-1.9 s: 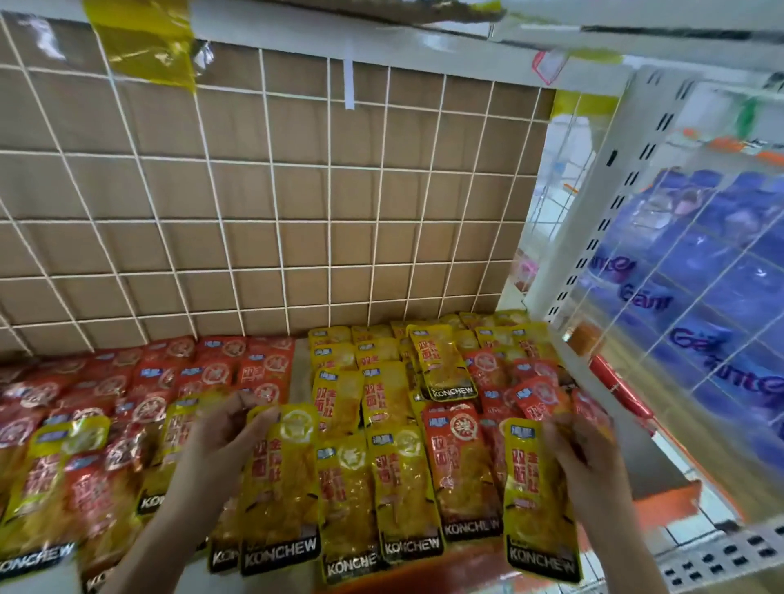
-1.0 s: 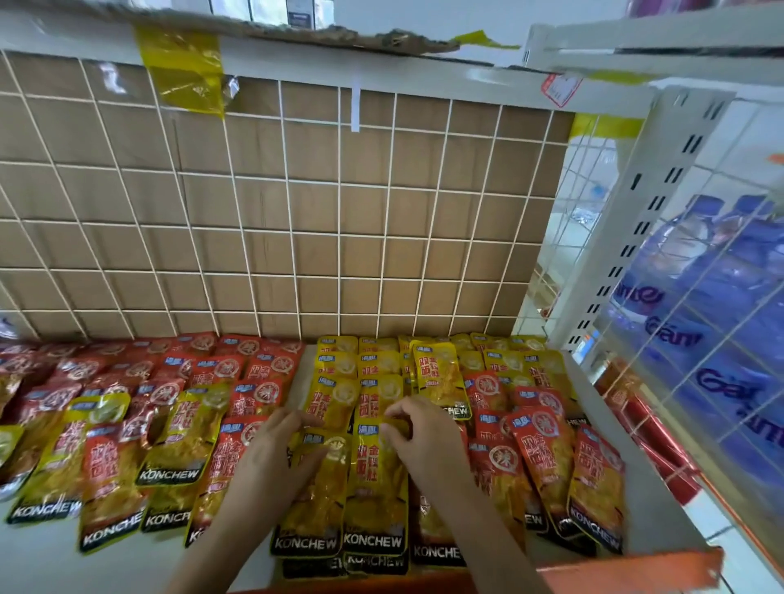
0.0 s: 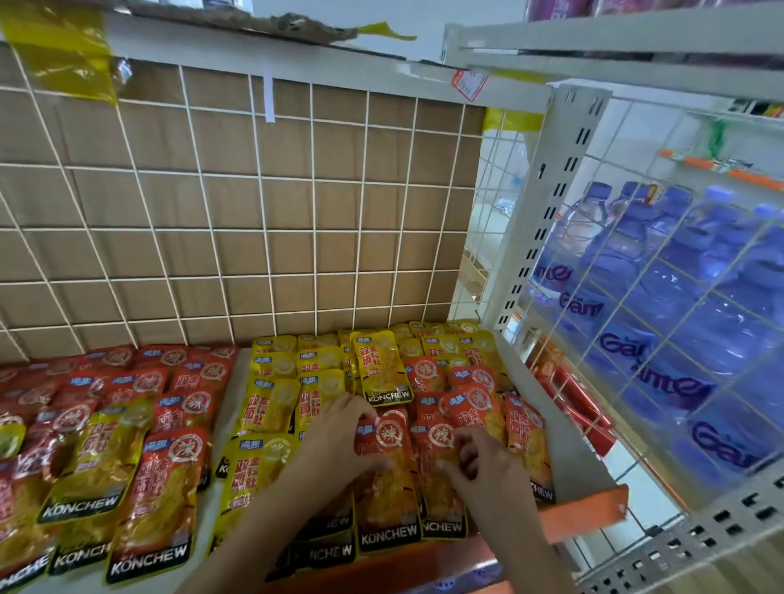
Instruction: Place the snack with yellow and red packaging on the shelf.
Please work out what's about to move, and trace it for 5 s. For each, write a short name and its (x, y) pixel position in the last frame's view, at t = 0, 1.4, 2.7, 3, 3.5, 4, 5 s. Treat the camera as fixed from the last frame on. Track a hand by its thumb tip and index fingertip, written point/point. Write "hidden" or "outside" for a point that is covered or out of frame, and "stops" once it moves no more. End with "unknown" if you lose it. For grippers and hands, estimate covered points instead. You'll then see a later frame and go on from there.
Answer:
red KONCHEW snack packet: (386, 480) (233, 476) outside outside outside outside outside
red KONCHEW snack packet: (478, 419) (498, 435) (35, 497) outside outside outside outside
red KONCHEW snack packet: (439, 480) (384, 451) stops
left hand: (401, 458)/(383, 413) (246, 416)/(246, 401) outside outside outside outside outside
right hand: (432, 457)/(447, 433) (513, 417)/(515, 416) (37, 460)/(50, 457) outside outside outside outside

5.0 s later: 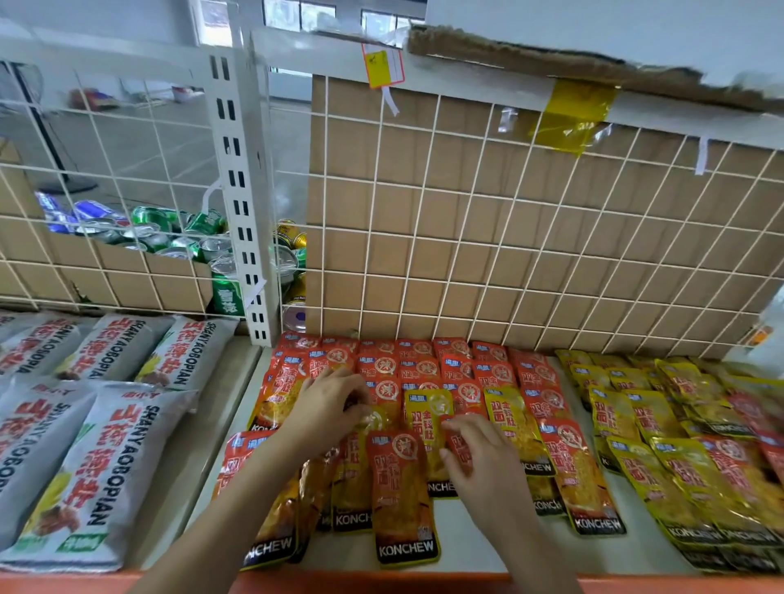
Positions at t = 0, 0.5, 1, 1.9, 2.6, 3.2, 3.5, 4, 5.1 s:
red KONCHEW snack packet: (401, 496) (401, 496) (401, 496) (412, 499) (395, 484) (375, 510) stops
yellow KONCHEW snack packet: (353, 475) (353, 475) (366, 464) (370, 439) (324, 397) (327, 442) (335, 460) (337, 462) (467, 477)
yellow KONCHEW snack packet: (430, 438) (430, 438) (430, 438) (430, 438) (430, 438) (430, 438) (432, 445) (425, 417) (733, 584)
left hand: (373, 401)/(370, 400) (383, 414)/(380, 403) (400, 400)/(402, 401) (392, 378)/(395, 383) (318, 329)/(325, 333) (323, 367)/(332, 372) (348, 391)/(352, 381) (342, 402)/(349, 394) (478, 412)/(502, 400)
right hand: (437, 442)/(438, 419) (436, 441)/(436, 414) (439, 443)/(436, 410) (430, 437)/(426, 429) (410, 423)/(417, 421) (428, 394)/(442, 366) (418, 409)/(436, 395) (434, 367)/(433, 376) (755, 524)/(746, 534)

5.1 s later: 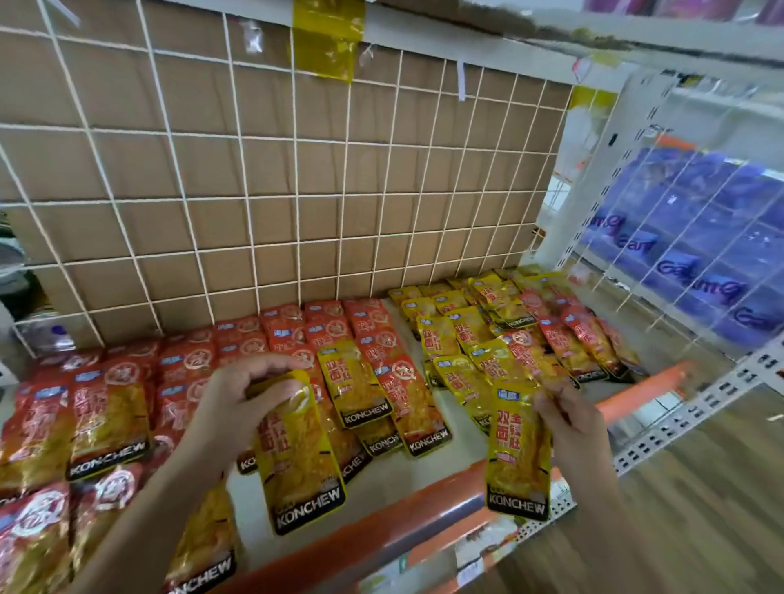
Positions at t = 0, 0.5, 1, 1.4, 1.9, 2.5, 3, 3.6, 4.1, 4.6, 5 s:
yellow KONCHEW snack packet: (295, 453) (421, 401) (483, 391) (487, 394) (490, 390) (476, 371) (476, 371) hidden hidden hidden hidden
yellow KONCHEW snack packet: (519, 449) (604, 394) (575, 359) (545, 373) (529, 374) (542, 381) (560, 375) (605, 362) stops
red KONCHEW snack packet: (534, 359) (534, 359) (534, 359) (534, 359) (534, 359) (545, 367) (578, 342) (550, 339) (533, 334) stops
left hand: (299, 382)/(314, 364) (416, 345)/(431, 331) (474, 345)/(485, 332) (493, 345)/(489, 329) (505, 346)/(502, 326) (540, 351)/(520, 321) (555, 345)/(520, 321) (547, 330)/(530, 325) (526, 323)/(514, 318) (531, 322)/(511, 315) (530, 320)/(509, 314)
right hand: (534, 394)/(529, 404) (594, 356)/(596, 368) (540, 327)/(545, 334) (507, 332)/(506, 335) (532, 329)/(526, 319) (535, 355)/(529, 344) (573, 338)/(581, 341) (601, 320)/(600, 314) (601, 342)/(615, 343) (597, 342)/(611, 332) (604, 336)/(612, 321)

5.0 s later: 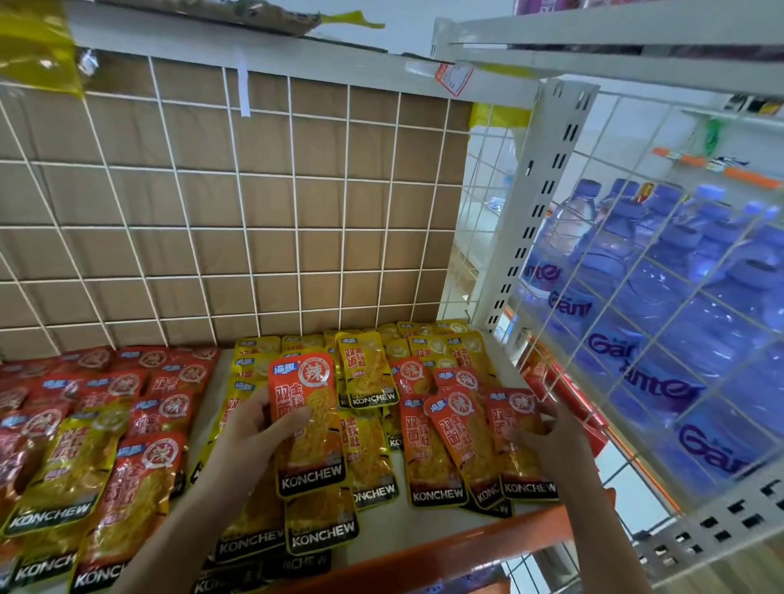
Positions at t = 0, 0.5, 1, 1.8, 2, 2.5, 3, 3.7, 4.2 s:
red KONCHEW snack packet: (306, 424) (210, 432) outside outside outside outside outside stops
red KONCHEW snack packet: (521, 443) (492, 420) (242, 432) outside outside outside outside stops
yellow KONCHEW snack packet: (64, 472) (64, 472) (64, 472) (64, 472) (64, 472) (64, 472) (69, 466) (76, 460) outside
left hand: (310, 408)/(312, 392) (225, 422)/(228, 390) outside outside outside outside (40, 456)/(66, 402) (81, 447)/(76, 366) outside
right hand: (497, 431)/(526, 408) (480, 393)/(486, 385) (248, 408)/(246, 396) outside outside outside (104, 487)/(124, 452) (118, 494)/(134, 445) (113, 489)/(132, 446)

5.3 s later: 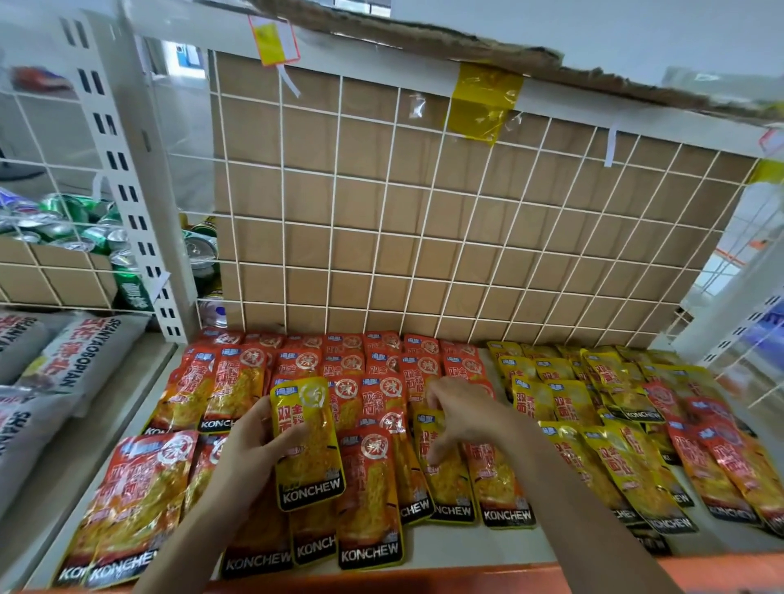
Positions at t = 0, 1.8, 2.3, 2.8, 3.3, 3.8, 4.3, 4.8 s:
yellow KONCHEW snack packet: (305, 443) hidden hidden (657, 466) (664, 466) (680, 490) stops
yellow KONCHEW snack packet: (446, 468) hidden hidden (774, 469) (781, 482) hidden hidden hidden
red KONCHEW snack packet: (747, 472) (747, 472) (747, 472) (747, 472) (747, 472) (746, 480) (747, 486) outside
red KONCHEW snack packet: hidden hidden hidden (732, 412) (732, 412) (732, 412) (732, 412) (745, 447)

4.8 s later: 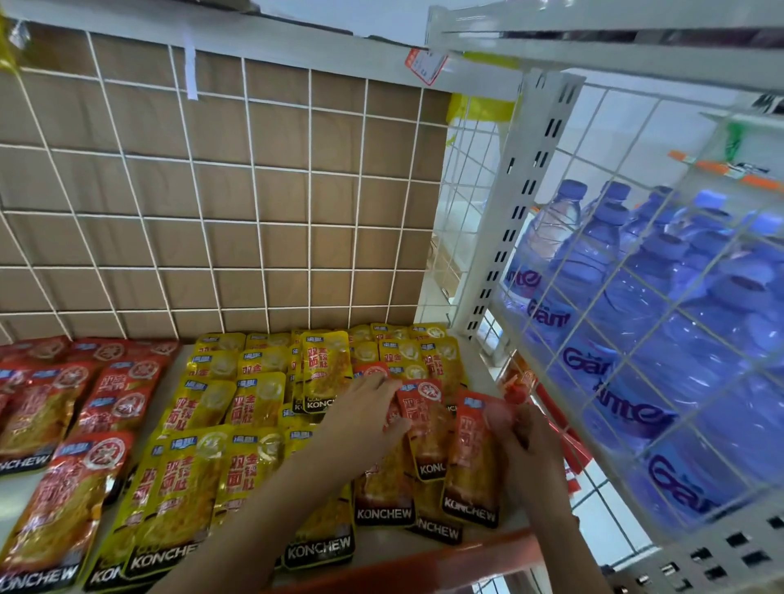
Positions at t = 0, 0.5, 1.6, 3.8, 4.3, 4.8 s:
red KONCHEW snack packet: (475, 458) (498, 461) (449, 456) outside outside hidden
red KONCHEW snack packet: (425, 429) (434, 431) (195, 435) (21, 539) outside hidden
left hand: (415, 406)/(406, 365) (451, 430)/(424, 361) (205, 392)/(208, 379) outside unknown
right hand: (488, 414)/(492, 419) (504, 410)/(499, 425) (460, 401)/(456, 421) (15, 459)/(68, 423) unknown

